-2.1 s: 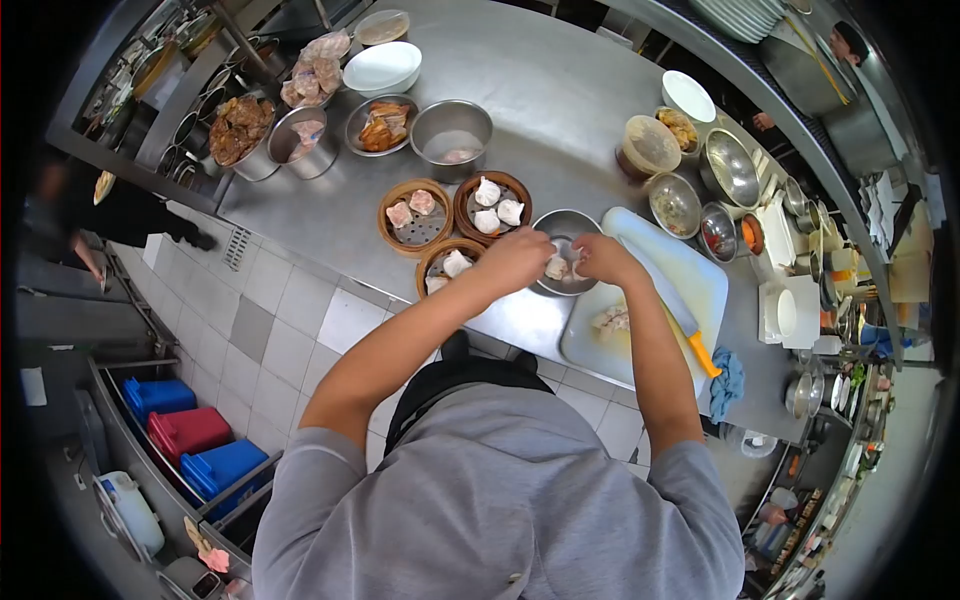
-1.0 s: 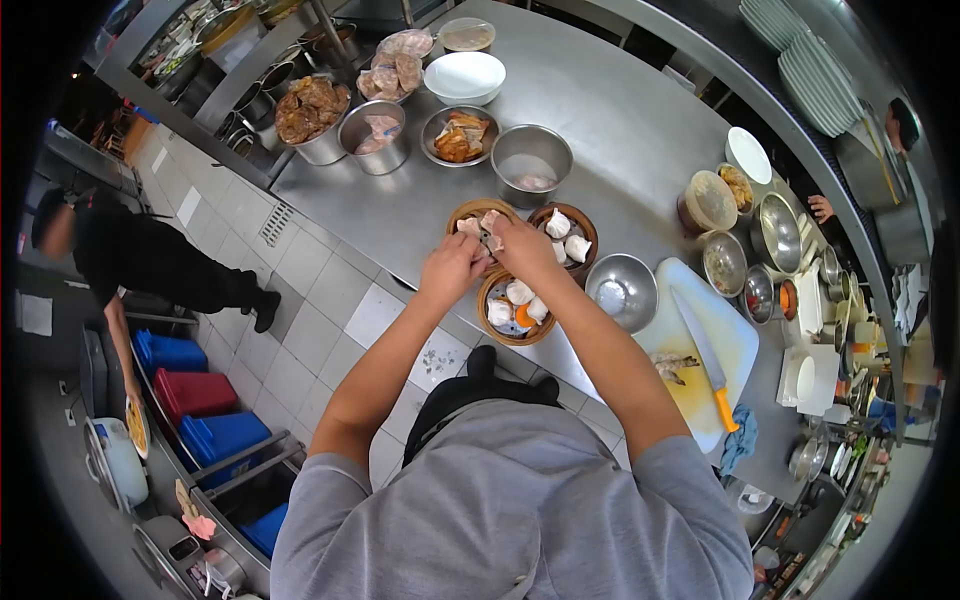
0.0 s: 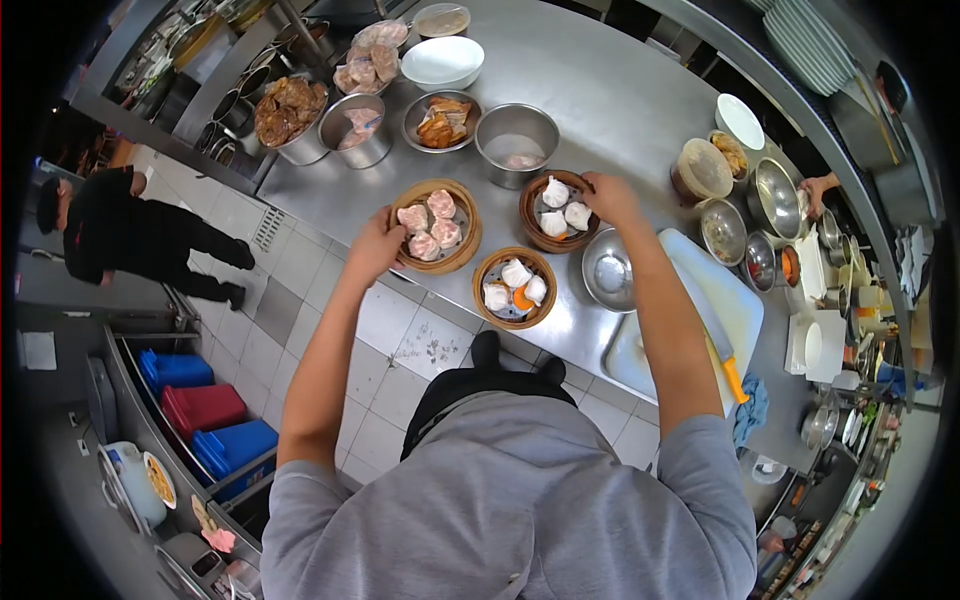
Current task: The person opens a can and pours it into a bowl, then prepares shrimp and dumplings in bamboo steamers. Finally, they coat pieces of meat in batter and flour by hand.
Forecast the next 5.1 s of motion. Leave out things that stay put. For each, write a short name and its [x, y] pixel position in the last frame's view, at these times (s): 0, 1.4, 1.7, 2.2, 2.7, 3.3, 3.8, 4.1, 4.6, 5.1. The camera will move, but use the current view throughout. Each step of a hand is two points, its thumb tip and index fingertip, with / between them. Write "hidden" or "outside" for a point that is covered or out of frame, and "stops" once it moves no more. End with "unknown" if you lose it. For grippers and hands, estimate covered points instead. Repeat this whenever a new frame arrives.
small steel mixing bowl: [615, 270] [615, 270] [615, 270] [623, 258] [715, 300] [707, 297] [694, 287] [685, 304] [696, 500] [683, 559]
bamboo steamer with pink dumplings: [434, 225] [520, 282] [521, 302] [490, 317] [483, 312] hidden hidden hidden [719, 394] [782, 511]
dark bamboo steamer with white dumplings: [559, 210] [531, 322] [542, 328] [513, 332] [510, 327] hidden hidden hidden [712, 424] [759, 539]
light bamboo steamer with white dumplings and carrot slice: [513, 288] [537, 327] [540, 330] [532, 340] [527, 335] hidden hidden hidden [709, 436] [749, 540]
pink dumpling: [446, 232] [532, 286] [531, 305] [491, 316] [485, 314] hidden hidden hidden [699, 396] [764, 507]
pink dumpling: [425, 246] [508, 304] [511, 326] [470, 338] [463, 333] hidden hidden hidden [686, 393] [763, 501]
bunch of raw shrimp: [669, 341] [669, 341] [669, 341] [669, 341] [669, 341] [658, 364] [689, 291] [681, 307] [695, 498] [683, 558]
left hand: [401, 228]/[402, 212] [455, 282]/[469, 273] [470, 318]/[474, 306] [480, 332]/[494, 317] [475, 323]/[487, 311] unknown
right hand: [588, 191]/[582, 182] [566, 268]/[559, 254] [577, 287]/[565, 271] [626, 308]/[629, 301] [719, 350]/[724, 334] [666, 374]/[666, 354] [719, 290]/[730, 284] [714, 332]/[715, 321] [693, 525]/[697, 514] [675, 577]/[678, 569]

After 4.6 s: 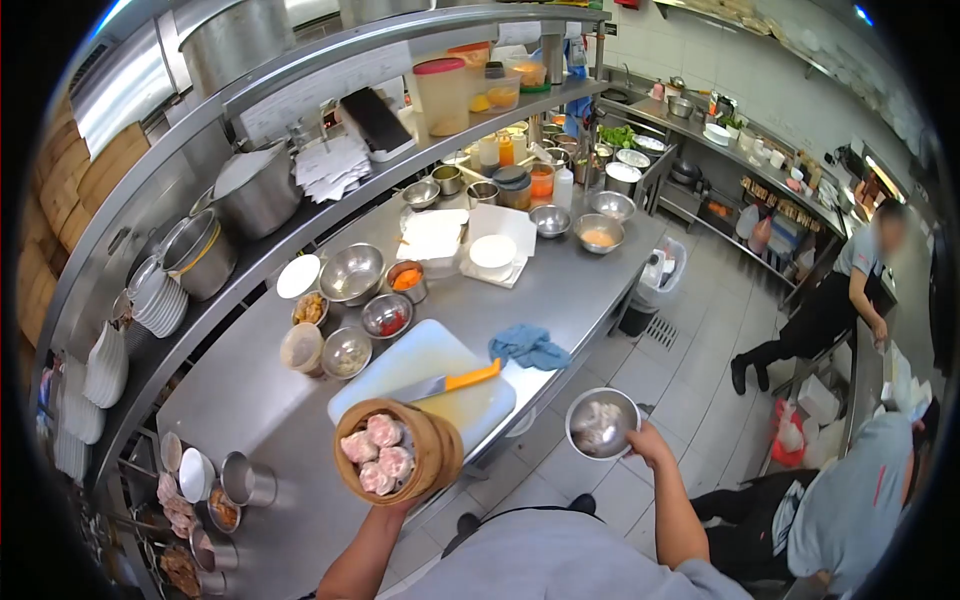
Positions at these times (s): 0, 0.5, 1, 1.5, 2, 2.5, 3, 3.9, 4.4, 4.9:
small steel mixing bowl: [603, 423] [712, 406] [736, 313] [742, 261] [731, 208] [733, 185] [688, 136] [629, 104] [622, 85] [618, 82]
bamboo steamer with pink dumplings: [382, 451] [615, 332] [666, 232] [695, 196] [715, 161] [697, 133] [660, 102] [588, 83] [559, 64] [559, 64]
dark bamboo steamer with white dumplings: [429, 453] [650, 359] hidden hidden hidden hidden [671, 112] [596, 93] [564, 69] [564, 69]
light bamboo steamer with white dumplings and carrot slice: [450, 453] [656, 368] hidden hidden hidden hidden [676, 116] [602, 95] [569, 74] [569, 74]
pink dumpling: [394, 462] [612, 352] [670, 254] [696, 208] [715, 175] [697, 148] [661, 107] [584, 89] hidden hidden
pink dumpling: [377, 478] [591, 364] [656, 262] [691, 218] [712, 180] [694, 150] [661, 110] [586, 92] hidden hidden
bunch of raw shrimp: [598, 426] [708, 409] [733, 318] [740, 267] [728, 213] [732, 190] [685, 141] [626, 109] [621, 90] [617, 86]
left hand: [387, 442]/[408, 431] [590, 339]/[613, 333] [640, 247]/[652, 250] [678, 211]/[681, 213] [706, 172]/[705, 176] [689, 145]/[691, 146] [661, 111]/[659, 113] [593, 91]/[586, 98] [589, 82]/[589, 91] [615, 80]/[613, 80]
right hand: [624, 434]/[620, 424] [728, 418]/[722, 412] [749, 319]/[744, 315] [755, 263]/[749, 262] [743, 206]/[739, 207] [742, 181]/[738, 182] [698, 132]/[692, 133] [637, 100]/[633, 101] [629, 82]/[628, 83] [629, 77]/[629, 76]

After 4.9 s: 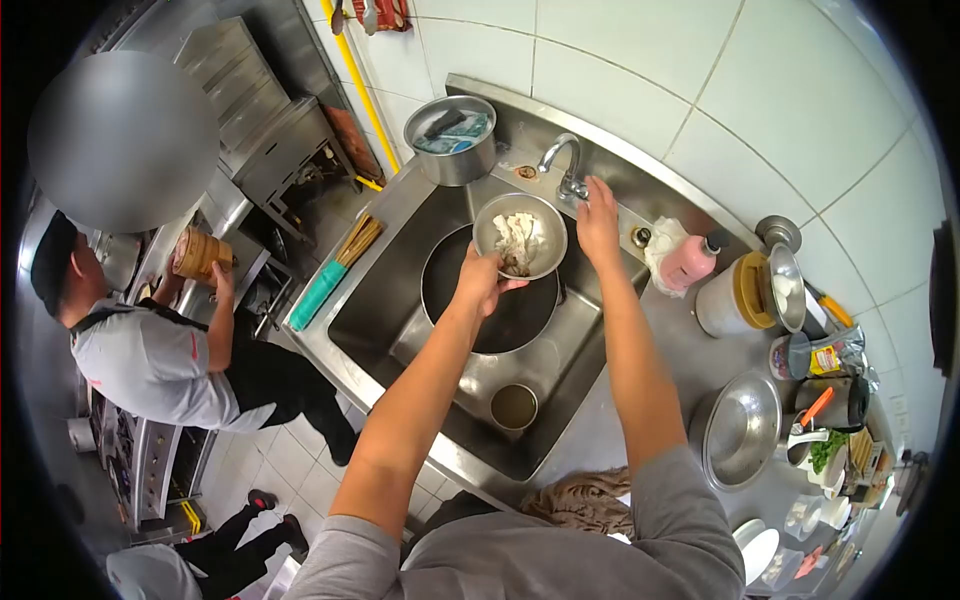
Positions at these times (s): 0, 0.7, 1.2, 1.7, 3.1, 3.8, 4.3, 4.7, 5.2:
small steel mixing bowl: [519, 237] [525, 237] [532, 239] [524, 263] [314, 532] outside outside outside outside
bunch of raw shrimp: [518, 242] [518, 239] [524, 241] [518, 229] [314, 545] outside outside outside outside
left hand: [502, 259]/[498, 233] [518, 258]/[511, 236] [524, 261]/[515, 243] [508, 282]/[502, 267] [319, 554]/[300, 521] outside outside outside outside
right hand: [579, 200]/[582, 186] [515, 222]/[523, 218] [511, 236]/[517, 220] [510, 229]/[505, 212] [312, 539]/[306, 529] outside outside outside outside

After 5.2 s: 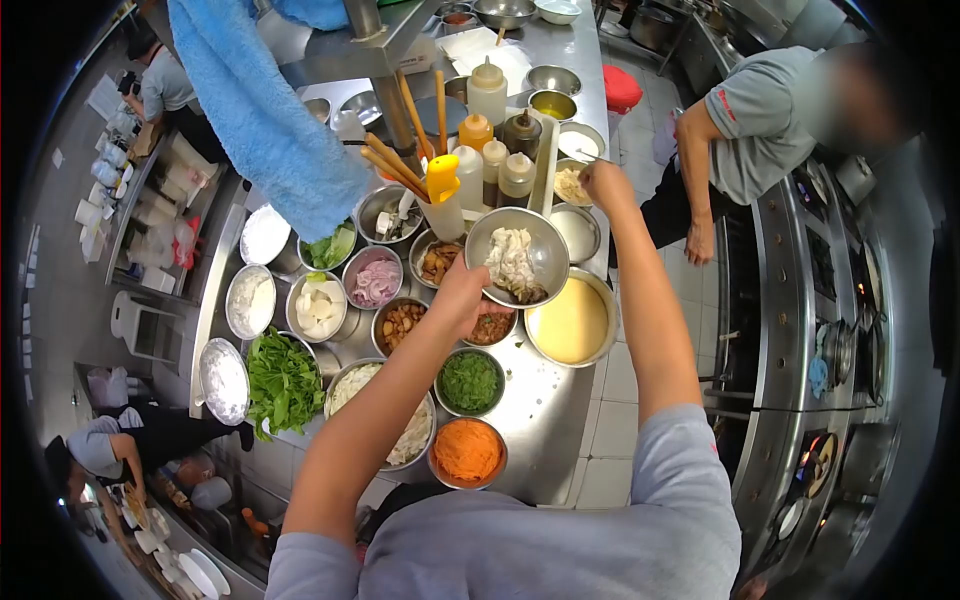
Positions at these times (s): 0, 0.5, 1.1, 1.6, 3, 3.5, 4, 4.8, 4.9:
small steel mixing bowl: [516, 256] [497, 259] [494, 267] [493, 314] [555, 448] [545, 446] [543, 446] [397, 446] [404, 443]
bunch of raw shrimp: [513, 264] [495, 267] [491, 277] [487, 321] [550, 446] [538, 446] [539, 446] [400, 452] [406, 449]
translucent squeeze bottle of brown liquid: [486, 93] [486, 93] [486, 93] [486, 93] [486, 93] [486, 90] [528, 206] [343, 453] [342, 453]
left hand: [490, 279]/[492, 247] [472, 282]/[471, 248] [470, 286]/[475, 257] [448, 279]/[462, 272] [496, 147]/[500, 145] [515, 138]/[499, 105] [484, 245]/[434, 111] [334, 485]/[363, 455] [332, 486]/[361, 456]
right hand: [586, 182]/[584, 178] [573, 180]/[572, 173] [505, 252]/[497, 243] [542, 315]/[543, 287] [593, 453]/[598, 434] [585, 449]/[590, 430] [590, 458]/[597, 432] [437, 446]/[445, 425] [445, 443]/[452, 422]

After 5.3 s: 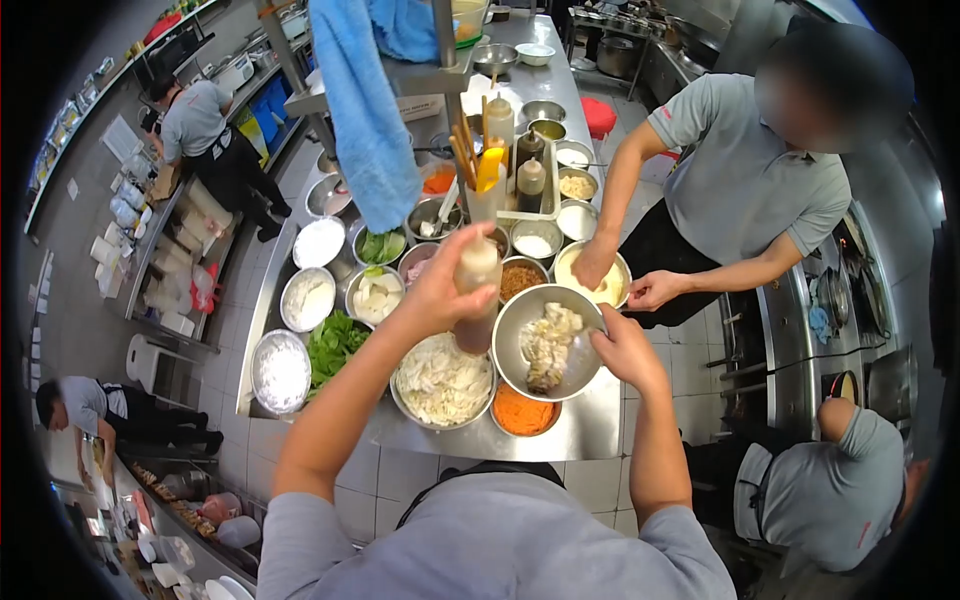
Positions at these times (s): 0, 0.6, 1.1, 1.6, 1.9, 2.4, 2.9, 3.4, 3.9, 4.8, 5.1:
small steel mixing bowl: [549, 342] [609, 372] [610, 375] [579, 367] [403, 397] [201, 434] [172, 403] [166, 339] [178, 301] [213, 301] [226, 293]
bunch of raw shrimp: [549, 345] [603, 374] [604, 376] [574, 370] [404, 401] [206, 435] [180, 405] [173, 345] [181, 306] [212, 305] [225, 297]
translucent squeeze bottle of brown liquid: [477, 291] [509, 113] [498, 118] [498, 118] hidden hidden hidden hidden hidden hidden hidden
left hand: [492, 291]/[491, 226] [547, 117]/[536, 95] [524, 141]/[516, 130] [576, 205]/[569, 195] [371, 401]/[383, 369] [203, 456]/[205, 435] [174, 420]/[173, 402] [166, 360]/[165, 343] [172, 318]/[179, 301] [199, 310]/[213, 297] [209, 301]/[223, 292]
right hand: [594, 333]/[594, 316] [646, 362]/[644, 350] [645, 366]/[642, 354] [613, 353]/[608, 335] [428, 367]/[429, 347] [212, 445]/[205, 426] [184, 405]/[174, 392] [176, 352]/[173, 340] [185, 318]/[181, 296] [302, 310]/[309, 293] [320, 325]/[330, 319]

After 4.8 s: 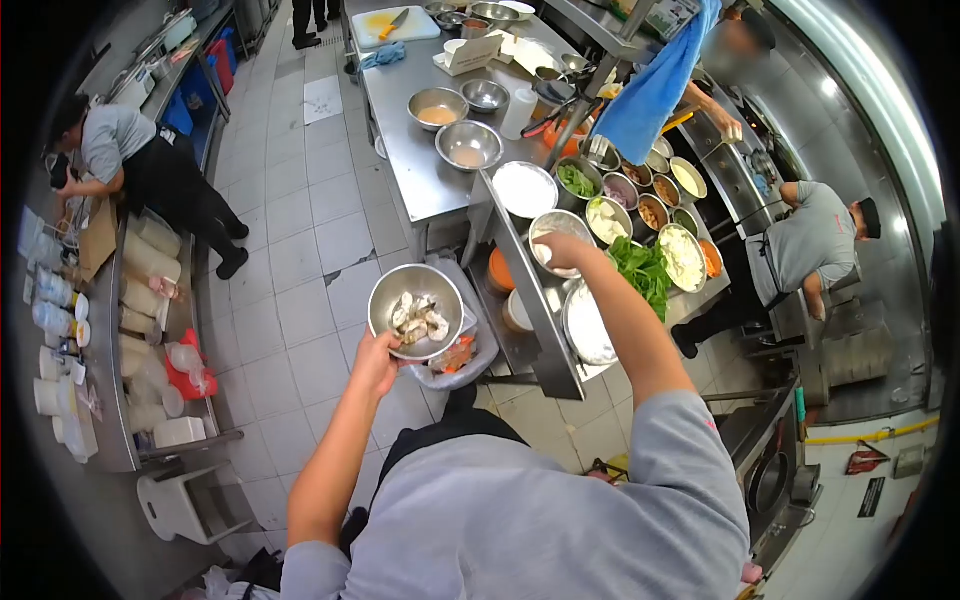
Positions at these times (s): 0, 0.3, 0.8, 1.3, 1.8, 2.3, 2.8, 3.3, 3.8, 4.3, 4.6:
small steel mixing bowl: [415, 312] [429, 291] [432, 269] [439, 258] [443, 253] [433, 248] [417, 258] [413, 264] [404, 268] stops
bunch of raw shrimp: [417, 319] [430, 297] [433, 276] [438, 265] [442, 259] [428, 255] [406, 262] [411, 266] [403, 280] stops
left hand: [396, 341]/[394, 312] [407, 317]/[409, 296] [409, 290]/[414, 271] [410, 273]/[419, 258] [414, 266]/[425, 248] [410, 268]/[413, 240] [399, 278]/[396, 250] [395, 281]/[393, 258] [383, 285]/[387, 259] stops
right hand: [551, 261]/[536, 245] [557, 272]/[553, 265] [542, 275]/[535, 249] [527, 272]/[520, 266] [562, 250]/[563, 240] [455, 257]/[447, 245] [417, 261]/[421, 251] [421, 276]/[424, 272] [427, 280]/[420, 278] [418, 295]/[402, 278] [417, 303]/[398, 287]

